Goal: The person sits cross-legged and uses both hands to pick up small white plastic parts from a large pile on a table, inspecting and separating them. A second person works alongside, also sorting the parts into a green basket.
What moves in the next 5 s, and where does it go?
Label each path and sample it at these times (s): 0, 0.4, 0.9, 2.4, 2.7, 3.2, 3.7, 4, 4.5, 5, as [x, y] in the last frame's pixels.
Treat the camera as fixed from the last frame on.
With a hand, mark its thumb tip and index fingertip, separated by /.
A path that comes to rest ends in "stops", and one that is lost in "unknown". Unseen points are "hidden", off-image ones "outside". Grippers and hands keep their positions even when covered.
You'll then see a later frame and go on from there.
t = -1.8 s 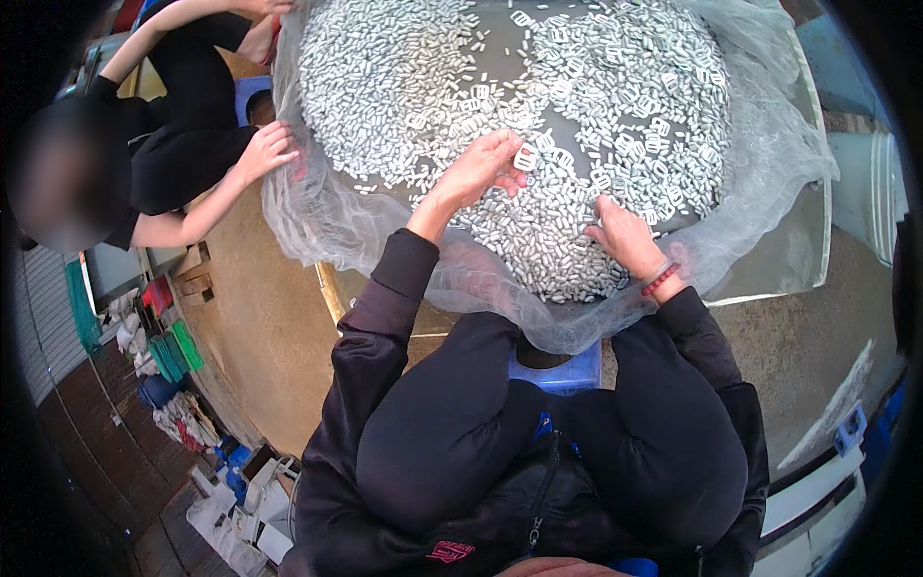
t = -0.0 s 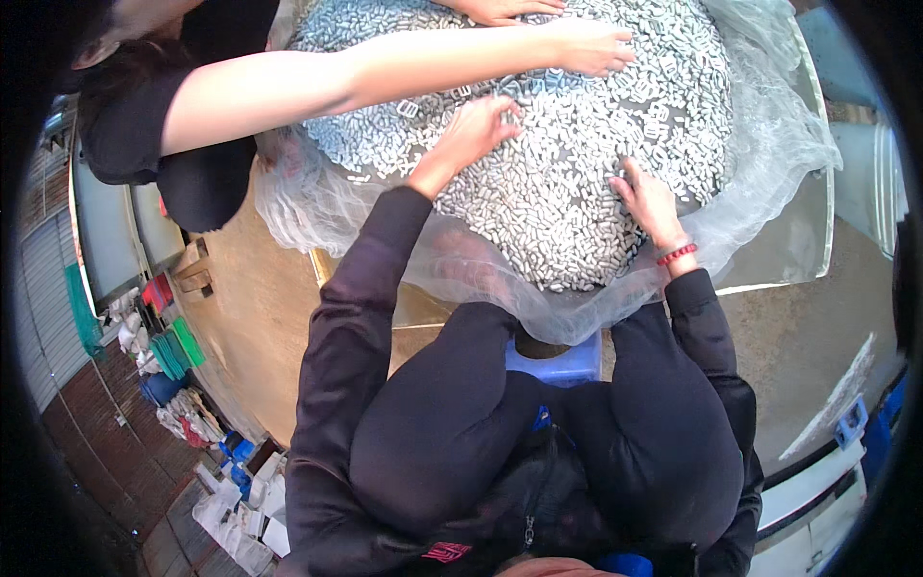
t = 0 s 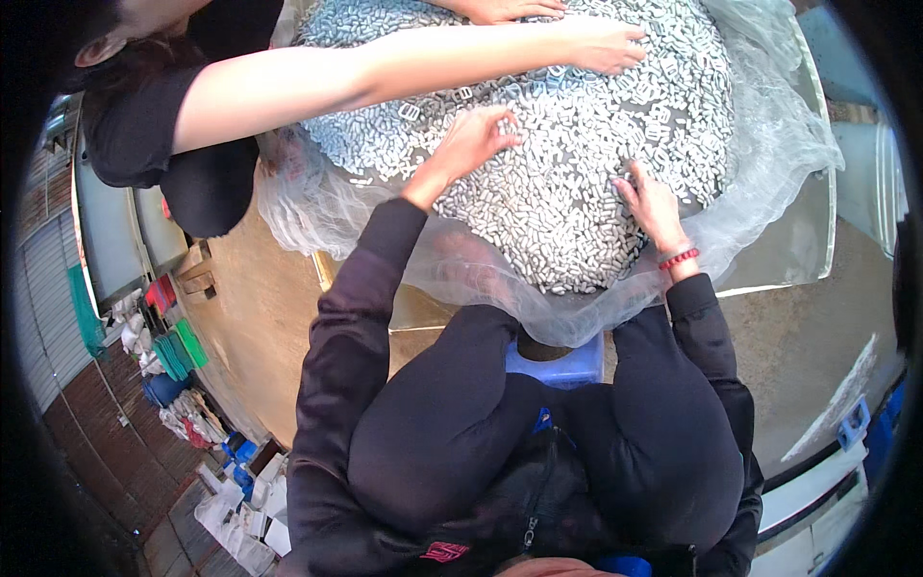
handful of white buckles: hidden hidden hidden [441, 111] [430, 167] [454, 148] [523, 210] [508, 106] hidden hidden
small bunch of white buckles: hidden [635, 206] [574, 175] [583, 178] [583, 173] [598, 180] hidden hidden hidden hidden
left hand: [514, 140]/[511, 128] [534, 152]/[529, 146] [433, 167]/[421, 156] [448, 102]/[457, 98] [434, 150]/[446, 127] [459, 146]/[458, 153] [520, 158]/[558, 168] [488, 76]/[524, 71] [476, 90]/[475, 66] [466, 172]/[453, 123]
right hand: [616, 185]/[630, 169] [628, 187]/[628, 199] [560, 185]/[555, 162] [581, 174]/[567, 168] [581, 171]/[569, 155] [630, 122]/[566, 139] [527, 206]/[510, 168] [625, 136]/[609, 101] [521, 232]/[487, 214] [532, 211]/[524, 185]

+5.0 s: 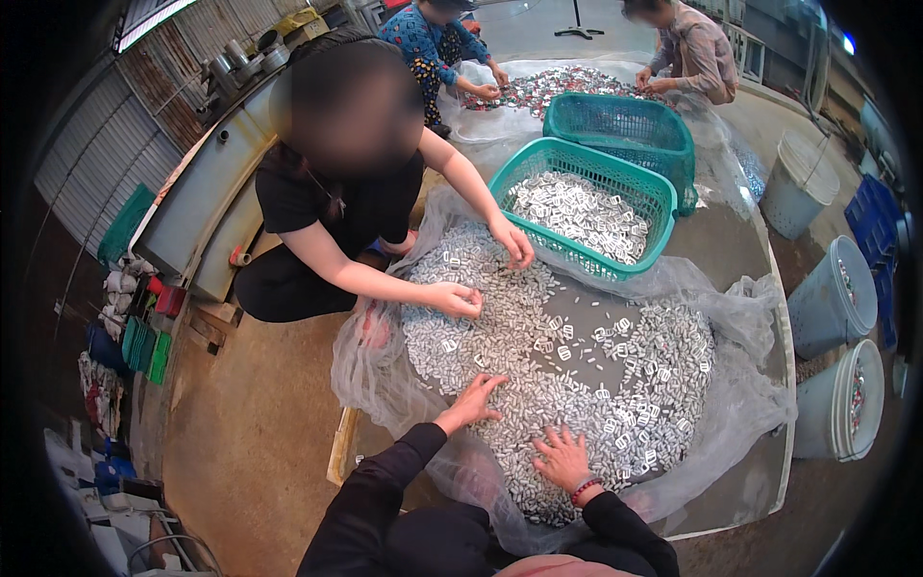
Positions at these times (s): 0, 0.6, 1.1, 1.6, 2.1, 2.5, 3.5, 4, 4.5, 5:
handful of white buckles: hidden hidden [612, 431] [603, 439] [604, 448] [607, 443] [574, 442] [586, 442] [598, 441] hidden
small bunch of white buckles: hidden hidden hidden hidden [550, 392] hidden hidden [496, 402] [515, 398] [514, 408]
left hand: [498, 418]/[507, 380] [575, 411]/[575, 406] [538, 402]/[548, 400] [527, 422]/[535, 420] [549, 391]/[555, 392] [560, 401]/[558, 392] [571, 434]/[576, 426] [507, 384]/[506, 398] [515, 391]/[515, 406] [532, 399]/[540, 385]
right hand: [535, 461]/[536, 441] [626, 408]/[626, 397] [612, 425]/[610, 414] [616, 431]/[597, 423] [609, 438]/[606, 426] [607, 447]/[609, 447] [583, 440]/[581, 437] [579, 435]/[567, 438] [592, 428]/[592, 431] [558, 453]/[558, 450]

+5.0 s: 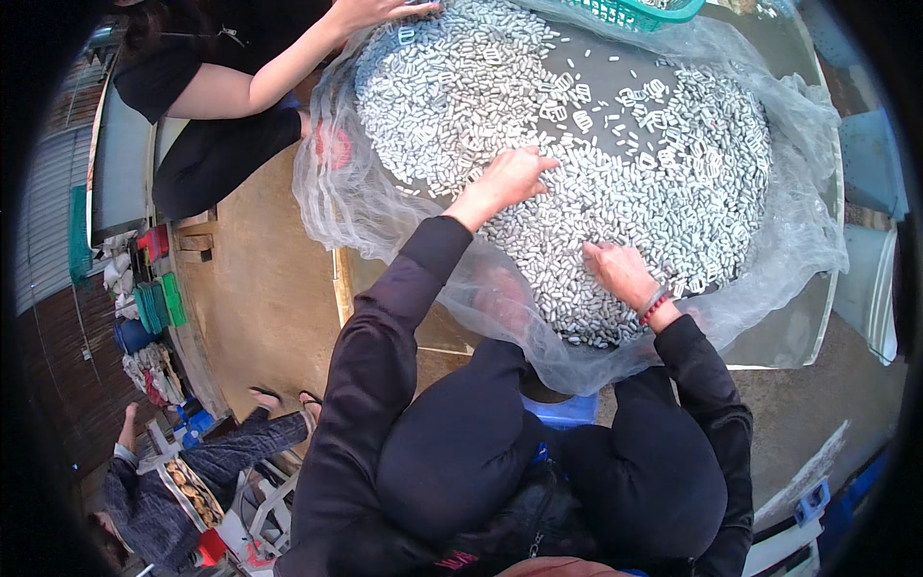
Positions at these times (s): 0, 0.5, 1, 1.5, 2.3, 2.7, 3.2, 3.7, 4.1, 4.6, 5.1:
handful of white buckles: hidden hidden hidden hidden hidden hidden [632, 222] [649, 223] [669, 239] [643, 254] [625, 217]
small bunch of white buckles: [528, 202] [528, 213] [528, 225] hidden hidden [485, 175] hidden hidden hidden hidden [509, 205]
left hand: [549, 186]/[557, 166] [564, 221]/[559, 209] [531, 211]/[534, 224] [481, 172]/[470, 169] [425, 150]/[416, 138] [483, 158]/[483, 173] [532, 171]/[535, 155] [543, 162]/[536, 139] [555, 221]/[549, 209] [528, 160]/[521, 143] [536, 189]/[523, 205]
right hand: [592, 255]/[592, 250] [597, 142]/[609, 147] [616, 209]/[624, 202] [629, 216]/[634, 214] [654, 205]/[651, 192] [649, 171]/[642, 146] [637, 214]/[625, 198] [655, 209]/[641, 189] [671, 215]/[650, 216] [646, 245]/[628, 216] [620, 223]/[624, 204]

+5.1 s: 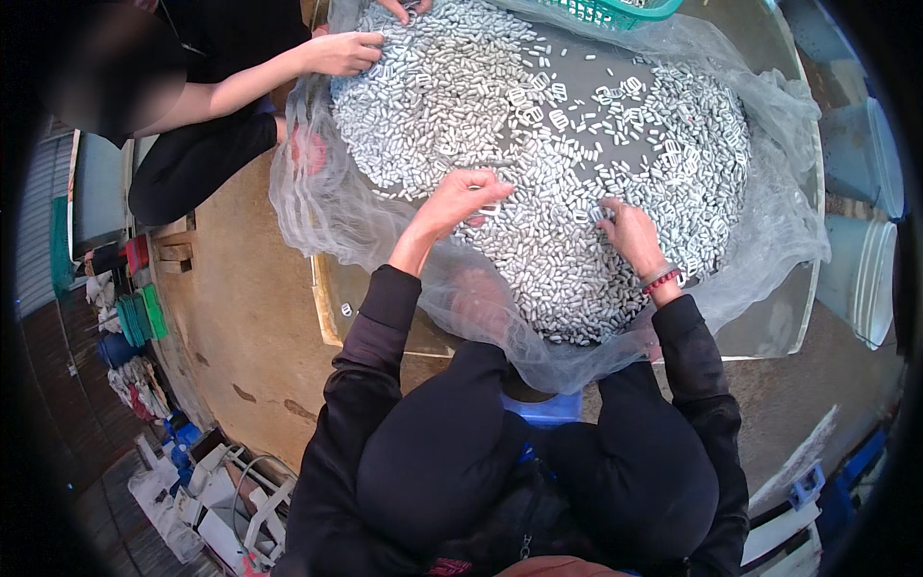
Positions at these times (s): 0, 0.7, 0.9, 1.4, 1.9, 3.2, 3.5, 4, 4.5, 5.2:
handful of white buckles: [603, 215] [614, 211] [628, 222] [672, 258] [684, 258] hidden [651, 257] [627, 262] [620, 192] hidden
small bunch of white buckles: [486, 206] hidden hidden hidden [535, 189] hidden hidden hidden hidden hidden
left hand: [513, 189]/[499, 206] [556, 205]/[547, 200] [543, 196]/[534, 200] [586, 206]/[589, 199] [552, 150]/[583, 161] [633, 274]/[644, 255] [556, 217]/[559, 206] [504, 207]/[508, 191] [580, 217]/[592, 186] [448, 192]/[435, 148]
right hand: [598, 221]/[602, 201] [613, 207]/[619, 210] [636, 209]/[639, 230] [683, 230]/[678, 247] [694, 256]/[666, 204] [642, 224]/[608, 221] [658, 233]/[647, 233] [636, 237]/[617, 240] [635, 166]/[612, 157] [685, 118]/[667, 102]

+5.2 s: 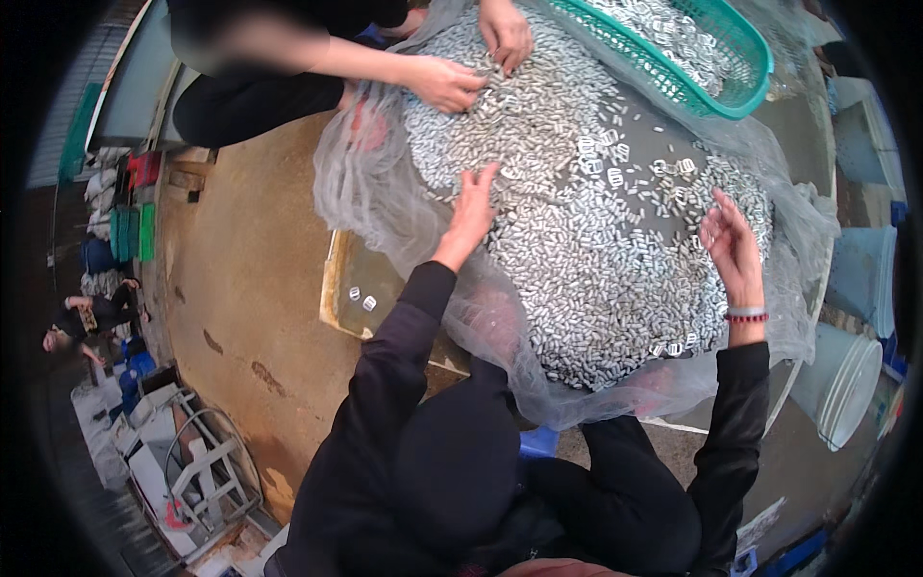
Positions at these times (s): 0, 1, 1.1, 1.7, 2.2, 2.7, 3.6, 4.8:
left hand: [490, 210]/[492, 166] [533, 180]/[546, 164] [535, 175]/[540, 165] [571, 247]/[557, 235] [578, 242]/[579, 227] [604, 182]/[596, 183] [582, 178]/[581, 185] [609, 249]/[621, 232]
right hand: [727, 211]/[715, 192] [603, 317]/[587, 295] [607, 313]/[596, 288] [627, 284]/[629, 241] [601, 274]/[598, 248] [635, 261]/[629, 251] [616, 202]/[619, 173] [742, 270]/[734, 261]

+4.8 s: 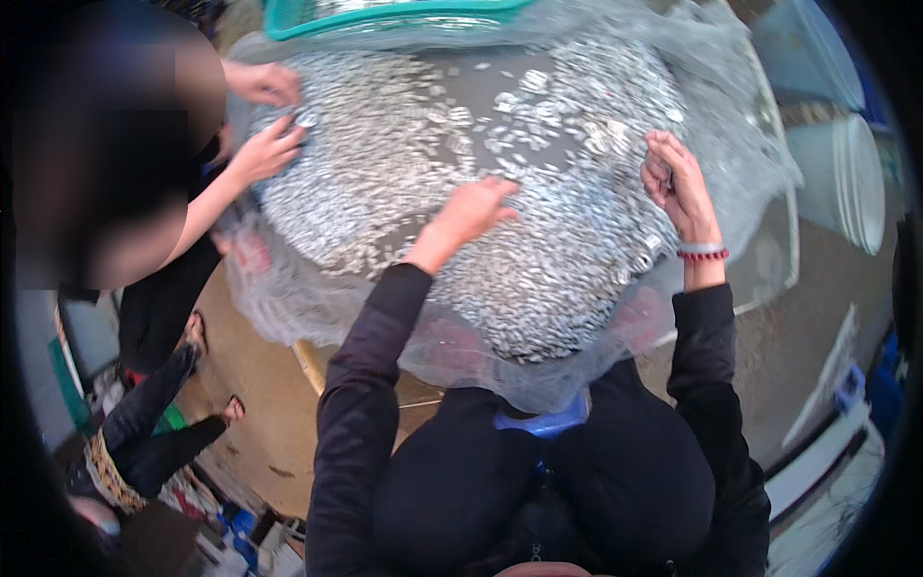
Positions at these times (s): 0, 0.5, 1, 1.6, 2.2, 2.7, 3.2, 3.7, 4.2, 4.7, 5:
handful of white buckles: hidden [441, 249] [462, 274] [495, 261] [524, 250] [541, 253] outside hidden hidden hidden hidden
small bunch of white buckles and pellets: hidden hidden hidden hidden hidden hidden hidden hidden [514, 261] [583, 265] hidden
left hand: [512, 213]/[514, 189] [427, 228]/[435, 260] [454, 272]/[458, 264] [502, 227]/[497, 212] [528, 248]/[547, 227] [519, 208]/[562, 228] outside [403, 169]/[414, 155] [516, 283]/[528, 231] [477, 247]/[476, 231] [494, 254]/[499, 207]
right hand: [655, 146]/[644, 141] [606, 269]/[623, 250] [641, 238]/[647, 217] [602, 240]/[605, 247] [581, 208]/[585, 204] [564, 222]/[565, 211] [673, 151]/[684, 132] [561, 201]/[587, 160] [521, 241]/[503, 222] [591, 248]/[577, 217] [602, 244]/[601, 204]

